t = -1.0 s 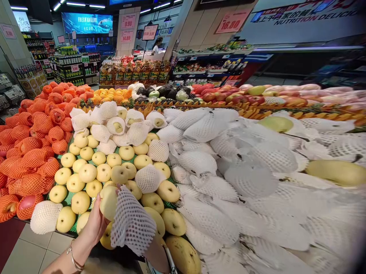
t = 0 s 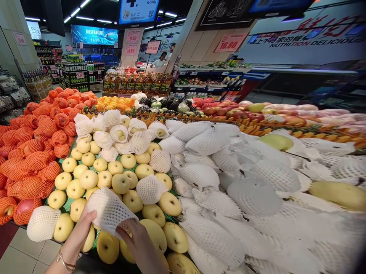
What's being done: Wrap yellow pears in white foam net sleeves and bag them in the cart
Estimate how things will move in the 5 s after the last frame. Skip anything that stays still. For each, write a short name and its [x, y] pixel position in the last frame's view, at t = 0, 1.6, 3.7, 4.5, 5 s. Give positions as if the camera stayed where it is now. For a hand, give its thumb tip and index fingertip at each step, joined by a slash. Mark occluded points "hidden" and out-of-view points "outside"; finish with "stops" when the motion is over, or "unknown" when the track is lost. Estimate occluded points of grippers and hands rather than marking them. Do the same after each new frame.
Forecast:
yellow pear: [102, 209] [120, 209] hidden hidden hidden
white foam net sleeve: [109, 211] [115, 207] [147, 120] stops
left hand: [96, 210]/[100, 197] [100, 194]/[108, 193] [88, 197]/[90, 192] outside outside

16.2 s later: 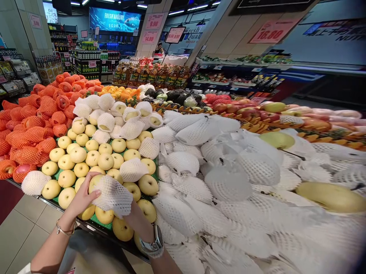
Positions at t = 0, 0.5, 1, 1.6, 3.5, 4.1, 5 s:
white foam net sleeve: [114, 196] [122, 192] [125, 194] [111, 188] [119, 110] [108, 107] [108, 107]
yellow pear: [97, 186] [108, 187] [113, 187] [109, 190] [126, 115] hidden hidden
yellow pear in white foam net: [82, 110] [82, 110] [82, 110] [82, 110] [82, 110] [82, 110] [90, 110]
left hand: [101, 189]/[100, 176] [105, 183]/[106, 172] [110, 197]/[110, 180] [94, 177]/[98, 177] [72, 170]/[78, 173] [92, 121]/[96, 114] [92, 116]/[93, 105]

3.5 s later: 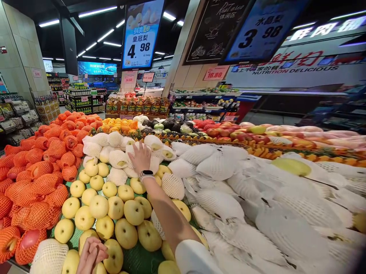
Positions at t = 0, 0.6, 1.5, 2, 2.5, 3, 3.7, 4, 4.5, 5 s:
white foam net sleeve: [139, 155] [131, 156] [131, 156] [131, 156] [131, 156] [131, 156] [131, 156] [131, 156] [131, 156] hidden
yellow pear in white foam net: [93, 148] [93, 148] [100, 150] [89, 137] [93, 147] [116, 183] [128, 193] [131, 194] [127, 204] [123, 162]
left hand: [99, 244]/[102, 244] [105, 162]/[107, 154] [104, 156]/[103, 145] [83, 137]/[88, 135] [84, 144]/[91, 142] [103, 174]/[115, 177] [125, 199]/[121, 206] [122, 207]/[118, 206] [119, 198]/[116, 184] [128, 164]/[117, 152]
right hand: [129, 153]/[133, 144] [122, 167]/[119, 157] [116, 168]/[117, 157] [104, 162]/[101, 152] [118, 151]/[115, 142] [134, 179]/[129, 181] [129, 204]/[126, 189] [135, 200]/[130, 185] [130, 217]/[128, 198] [194, 214]/[180, 208]

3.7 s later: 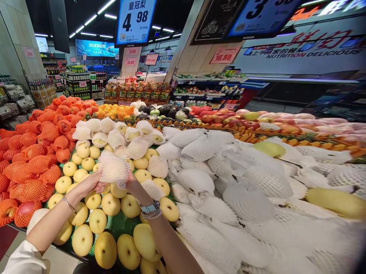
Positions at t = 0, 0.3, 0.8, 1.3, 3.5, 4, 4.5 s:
yellow pear in white foam net: [113, 169] [116, 169] [112, 178] [113, 143] hidden hidden hidden
left hand: [109, 174]/[107, 179] [106, 180]/[103, 179] [103, 172]/[104, 162] [115, 144]/[107, 134] outside outside outside
right hand: [112, 178]/[113, 166] [117, 173]/[116, 162] [111, 187]/[112, 172] [166, 182]/[157, 180] unknown

